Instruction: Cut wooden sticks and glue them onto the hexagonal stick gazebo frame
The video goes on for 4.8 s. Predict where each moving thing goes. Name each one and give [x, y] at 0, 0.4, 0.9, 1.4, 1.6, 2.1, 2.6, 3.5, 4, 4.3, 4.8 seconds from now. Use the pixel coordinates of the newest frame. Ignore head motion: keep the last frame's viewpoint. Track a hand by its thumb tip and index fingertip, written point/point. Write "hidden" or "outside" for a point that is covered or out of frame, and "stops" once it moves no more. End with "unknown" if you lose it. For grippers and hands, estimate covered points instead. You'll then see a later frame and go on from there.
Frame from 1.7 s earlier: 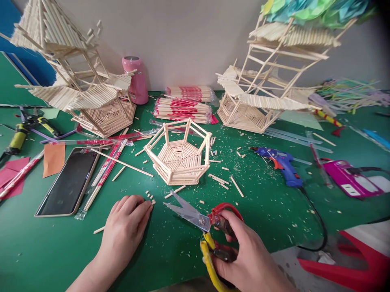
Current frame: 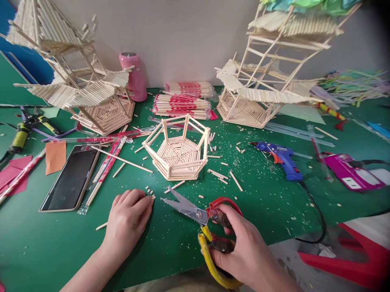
scissors with red and yellow handles: [204, 219] [204, 219] [203, 221] [203, 220] [204, 220] [211, 224] [217, 227] [219, 227] [216, 224] stops
thin wooden stick: [104, 225] [105, 229] [150, 193] [165, 195] [169, 197] [180, 205] [193, 201] [195, 201] [193, 200] [193, 203] [191, 206]
left hand: [149, 200]/[151, 204] [149, 201]/[153, 202] [147, 196]/[149, 199] [164, 198]/[165, 198] [167, 200]/[170, 200] [179, 208]/[184, 211] [182, 210]/[197, 212] [192, 207]/[203, 214] [189, 204]/[198, 210] [189, 205]/[200, 215] [190, 208]/[202, 220]
right hand: [209, 241]/[209, 215] [210, 241]/[210, 216] [205, 250]/[202, 221] [213, 252]/[206, 208] [212, 249]/[206, 206] unknown

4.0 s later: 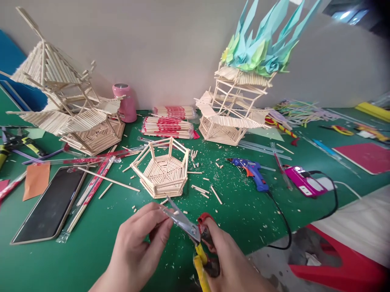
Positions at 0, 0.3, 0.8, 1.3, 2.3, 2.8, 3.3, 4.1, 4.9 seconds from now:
scissors with red and yellow handles: [197, 238] [196, 240] [196, 240] [195, 242] [195, 239] [193, 240] [191, 239] [192, 245] [192, 240]
thin wooden stick: [173, 215] [173, 218] [171, 221] [170, 221] [171, 215] [169, 217] [167, 217] [166, 223] [167, 220]
left hand: [170, 219]/[177, 224] [169, 220]/[178, 228] [170, 223]/[180, 233] [168, 223]/[178, 235] [170, 221]/[175, 233] [165, 225]/[169, 235] [166, 225]/[170, 231] [165, 227]/[173, 236] [166, 225]/[171, 236]
right hand: [202, 265]/[195, 239] [202, 265]/[198, 244] [202, 269]/[194, 235] [201, 269]/[198, 247] [200, 267]/[196, 245] [200, 269]/[196, 246] [196, 265]/[193, 241] [201, 275]/[195, 250] [196, 266]/[194, 242]

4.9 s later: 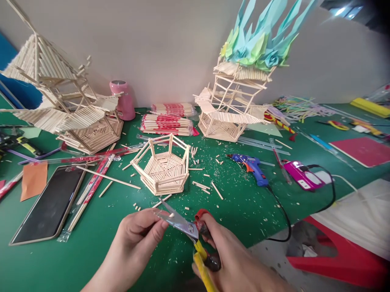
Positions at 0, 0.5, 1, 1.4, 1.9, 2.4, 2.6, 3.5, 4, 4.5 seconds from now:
thin wooden stick: [170, 216] [168, 215] [168, 217] [169, 215] [170, 214] [170, 218] [167, 222] [168, 212] [163, 209] [168, 210]
left hand: [169, 221]/[174, 231] [167, 221]/[172, 228] [166, 223]/[171, 233] [167, 222]/[171, 233] [169, 222]/[178, 225] [171, 223]/[178, 230] [166, 225]/[175, 236] [166, 219]/[175, 219] [161, 215]/[169, 213] [164, 217]/[168, 228]
right hand: [199, 260]/[197, 237] [199, 260]/[196, 235] [199, 261]/[195, 238] [198, 260]/[196, 238] [198, 259]/[197, 239] [198, 266]/[192, 226] [200, 270]/[192, 227] [198, 262]/[196, 230] [200, 271]/[194, 227] [198, 272]/[193, 233]

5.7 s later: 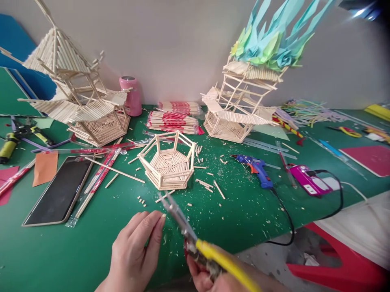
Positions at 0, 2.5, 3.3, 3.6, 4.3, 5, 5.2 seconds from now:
scissors with red and yellow handles: [195, 243] [211, 235] [204, 230] [206, 230] [205, 226] stops
thin wooden stick: [163, 216] [181, 206] [178, 206] [162, 203] [91, 254] [85, 235] [88, 222]
left hand: [160, 220]/[165, 219] [182, 212]/[185, 213] [180, 212]/[186, 215] [162, 211]/[164, 210] [138, 221]/[140, 218] [133, 199]/[135, 196] [134, 198]/[137, 197]
right hand: [204, 275]/[194, 265] [221, 260]/[216, 221] [210, 257]/[205, 225] [211, 253]/[207, 224] [214, 245]/[212, 217] stops

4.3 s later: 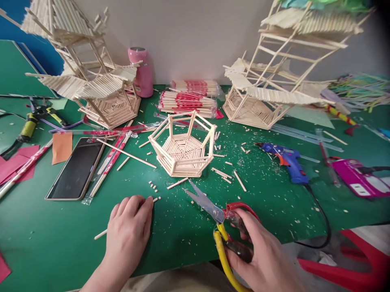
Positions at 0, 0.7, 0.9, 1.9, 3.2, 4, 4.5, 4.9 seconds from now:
scissors with red and yellow handles: [221, 218] [219, 219] [219, 219] [217, 218] [217, 218] [219, 220] [213, 223] [212, 223]
thin wooden stick: [104, 233] [98, 214] [100, 202] [103, 197] [102, 198] [101, 204] [165, 190] [175, 195]
left hand: [149, 206]/[151, 203] [144, 183]/[145, 181] [144, 183]/[148, 182] [145, 185]/[148, 182] [146, 185]/[147, 185] [143, 184]/[147, 183] [164, 196]/[165, 193] [176, 201]/[177, 202]
right hand: [230, 239]/[230, 209] [228, 240]/[232, 210] [229, 240]/[233, 210] [230, 240]/[228, 208] [231, 238]/[231, 209] [232, 240]/[234, 210] [224, 249]/[221, 209] [226, 251]/[227, 207]

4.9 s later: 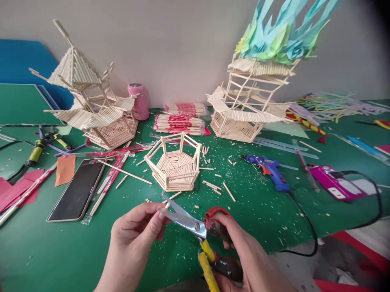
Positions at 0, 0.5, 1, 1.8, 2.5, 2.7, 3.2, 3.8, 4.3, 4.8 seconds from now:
thin wooden stick: [166, 207] [170, 210] [176, 218] [174, 209] [178, 206] [179, 206] [183, 208] [185, 205] stops
left hand: [166, 211]/[168, 213] [171, 214]/[174, 218] [170, 223]/[179, 221] [169, 213]/[175, 213] [172, 208]/[178, 214] [173, 210]/[178, 221] [181, 215]/[187, 222] [181, 210]/[188, 216] [182, 209]/[187, 213] [183, 211]/[185, 218]
right hand: [215, 259]/[213, 216] [212, 257]/[210, 216] [214, 264]/[209, 224] [204, 254]/[204, 230] [209, 259]/[204, 231] [209, 258]/[204, 239] [213, 262]/[210, 244] [211, 254]/[210, 236] [208, 251]/[208, 239] [208, 252]/[207, 236]

